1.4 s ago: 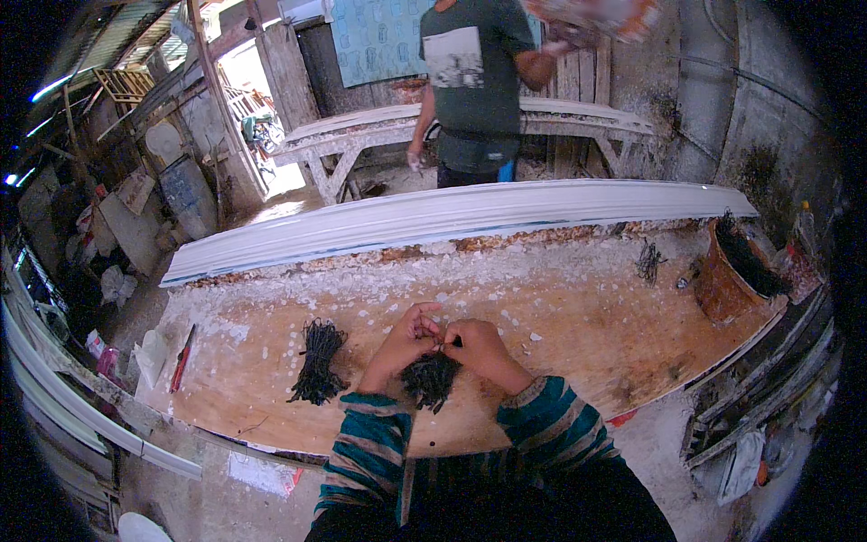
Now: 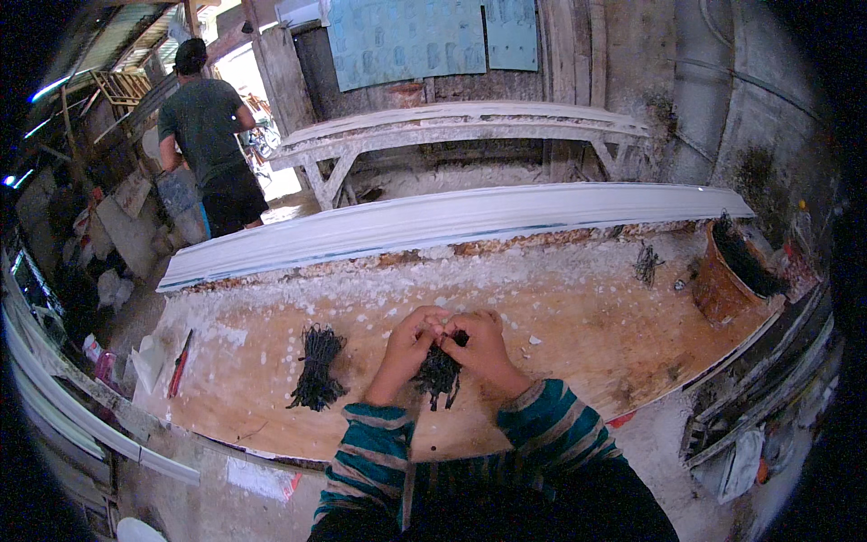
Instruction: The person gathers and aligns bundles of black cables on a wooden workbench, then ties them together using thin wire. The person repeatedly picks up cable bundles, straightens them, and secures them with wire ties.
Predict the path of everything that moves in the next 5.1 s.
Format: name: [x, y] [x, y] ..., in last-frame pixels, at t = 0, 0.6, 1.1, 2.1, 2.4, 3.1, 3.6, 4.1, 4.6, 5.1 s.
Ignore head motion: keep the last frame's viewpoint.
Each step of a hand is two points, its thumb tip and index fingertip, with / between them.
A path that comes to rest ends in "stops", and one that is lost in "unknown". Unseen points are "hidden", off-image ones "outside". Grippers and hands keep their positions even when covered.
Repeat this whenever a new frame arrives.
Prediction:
thick black cable bundle: [439, 363] [437, 356] [440, 353] [453, 331] [448, 328] [431, 318] [441, 323] [434, 320] [439, 323] [370, 329]
left hand: [437, 327]/[445, 313] [433, 321]/[437, 309] [441, 325]/[440, 314] [446, 333]/[457, 321] [445, 331]/[452, 314] [439, 325]/[436, 307] [451, 326]/[443, 303] [445, 330]/[441, 308] [449, 329]/[445, 303] [385, 328]/[364, 302]
right hand: [439, 342]/[449, 337] [443, 337]/[446, 328] [445, 339]/[446, 330] [458, 331]/[459, 327] [457, 334]/[461, 330] [451, 338]/[453, 338] [456, 329]/[462, 321] [455, 338]/[453, 335] [459, 335]/[461, 332] [485, 304]/[479, 304]

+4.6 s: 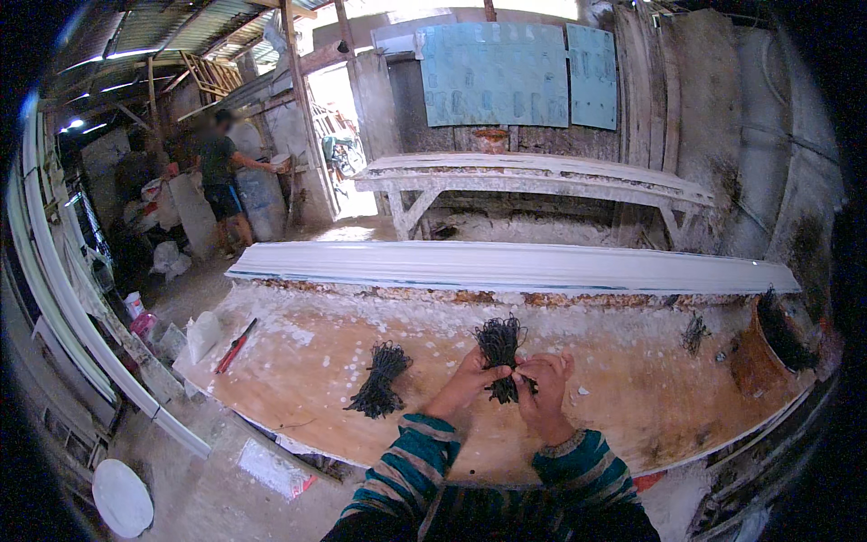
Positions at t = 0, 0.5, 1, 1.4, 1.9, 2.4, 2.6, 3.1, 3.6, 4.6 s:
thick black cable bundle: [501, 360] [443, 354] [331, 375] [347, 379] stops
black cable bundle: hidden hidden hidden hidden hidden hidden hidden [580, 314] [507, 337] [509, 343]
left hand: [509, 367]/[509, 344] [456, 355]/[440, 329] [334, 366]/[325, 351] [348, 351]/[334, 335] [505, 417]/[518, 383] [500, 378]/[498, 352] [498, 375]/[495, 347] [544, 352]/[538, 323] [506, 344]/[512, 338] [507, 344]/[514, 352]
right hand: [518, 373]/[520, 371] [546, 349]/[540, 349] [529, 348]/[528, 353] [531, 353]/[529, 355] [605, 346]/[616, 330] [797, 343]/[806, 332] [796, 346]/[806, 337] [592, 347]/[605, 323] [518, 356]/[524, 345] [517, 351]/[521, 353]

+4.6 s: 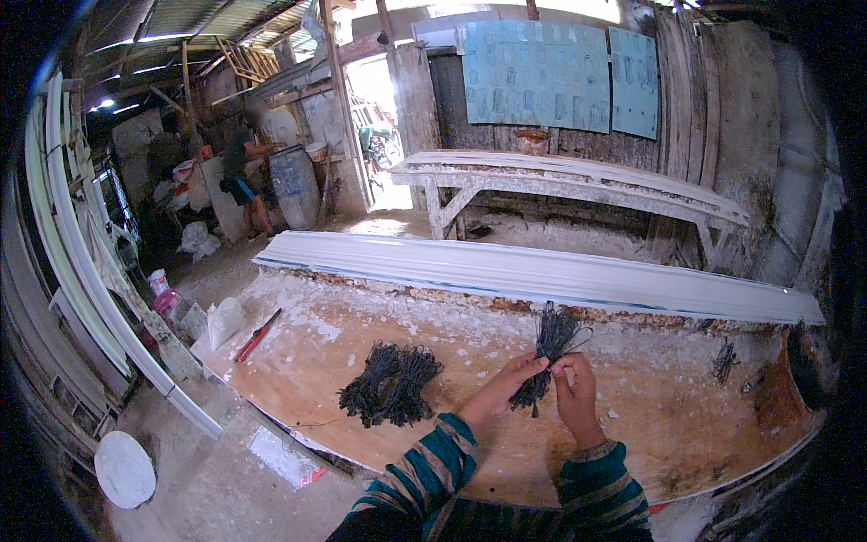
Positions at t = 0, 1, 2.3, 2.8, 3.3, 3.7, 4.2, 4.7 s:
black cable bundle: [546, 358] [543, 363] [555, 370] [552, 370] [554, 372] [553, 372] stops
left hand: [545, 359]/[550, 367] [541, 361]/[545, 352] [547, 370]/[548, 347] [545, 367]/[547, 354] [544, 364]/[547, 348] [544, 369]/[543, 365] stops

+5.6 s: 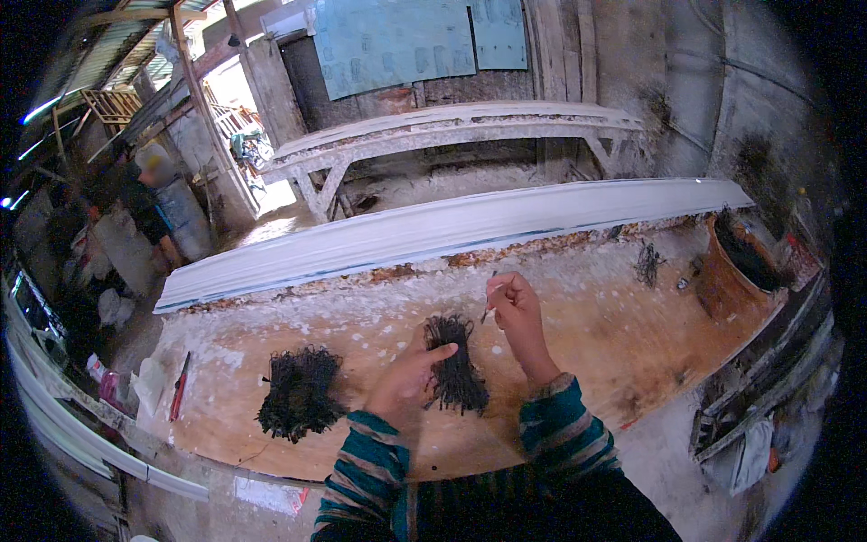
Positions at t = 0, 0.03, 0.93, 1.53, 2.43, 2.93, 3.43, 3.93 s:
black cable bundle: [454, 363] [457, 364] [468, 374] stops
black cable bundle: hidden hidden hidden hidden [503, 301] [438, 323] stops
thin wire tie: [488, 298] [495, 299] [565, 326] stops
left hand: [454, 344]/[448, 324] [453, 344]/[446, 324] [419, 327]/[411, 306] [439, 334]/[438, 326] [417, 311]/[456, 313] [438, 330]/[445, 322] [437, 335]/[440, 319] [438, 332]/[433, 323]
right hand: [490, 292]/[490, 289] [493, 290]/[493, 286] [699, 273]/[704, 270] [743, 250]/[741, 233] [520, 307]/[503, 296] [451, 332]/[443, 316] [448, 335]/[447, 322] [449, 334]/[449, 325]

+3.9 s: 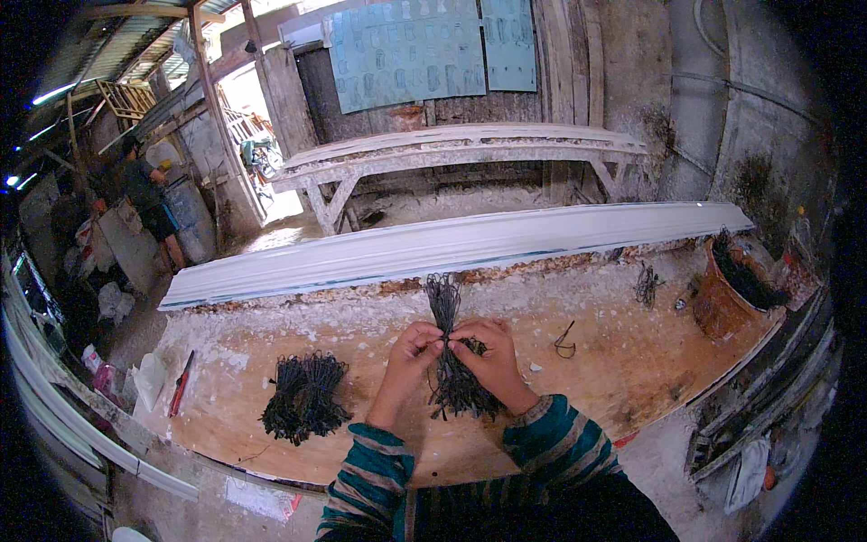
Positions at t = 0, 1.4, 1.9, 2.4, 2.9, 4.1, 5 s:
black cable bundle: [444, 336] [447, 341] [452, 336] [449, 340] [453, 343] [448, 353] [457, 372]
thin wire tie: hidden hidden hidden hidden hidden [469, 314] [507, 297]
left hand: [443, 343]/[438, 335] [445, 350]/[444, 346] [444, 345]/[442, 343] [446, 350]/[445, 346] [445, 353]/[443, 350] [417, 336]/[428, 336] [460, 356]/[459, 340]
right hand: [453, 345]/[454, 337] [460, 344]/[458, 341] [463, 331]/[465, 329] [457, 347]/[458, 339] [459, 342]/[459, 337] [475, 328]/[478, 329] [514, 306]/[511, 305]

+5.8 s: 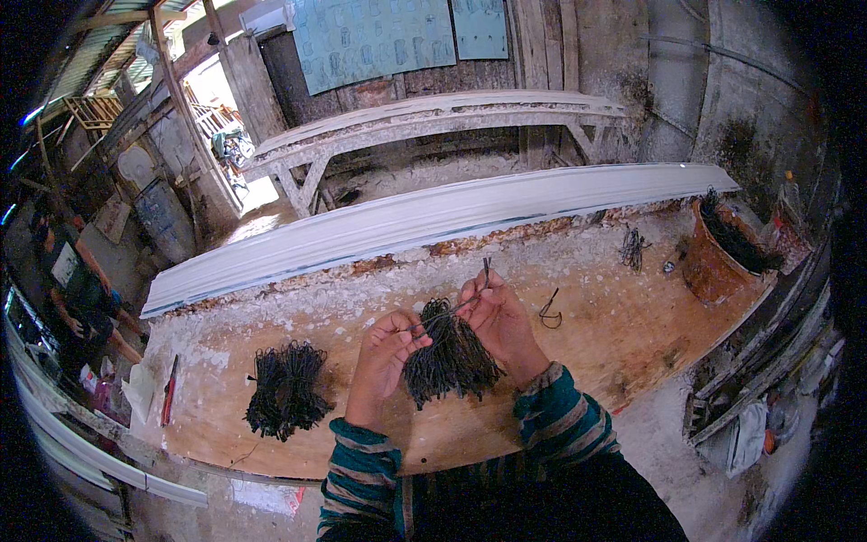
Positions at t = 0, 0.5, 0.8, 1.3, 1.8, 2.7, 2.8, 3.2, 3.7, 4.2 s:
thin wire tie: [454, 308] [455, 310] [458, 310] [464, 317] [444, 326] [449, 335] [452, 340] [451, 342] [463, 336] [488, 337]
left hand: [407, 332]/[405, 336] [408, 337]/[406, 341] [408, 339]/[408, 339] [409, 330]/[412, 331] [425, 339]/[424, 338] [411, 336]/[417, 334] [415, 339]/[419, 338] [427, 325]/[419, 329] [436, 329]/[430, 329] [469, 368]/[466, 368]
right hand: [486, 290]/[481, 287] [490, 288]/[483, 285] [493, 286]/[486, 284] [494, 303]/[494, 288] [469, 335]/[472, 298] [484, 342]/[485, 343] [495, 335]/[491, 341] [500, 351]/[484, 363] [493, 357]/[496, 349] [503, 309]/[504, 302]

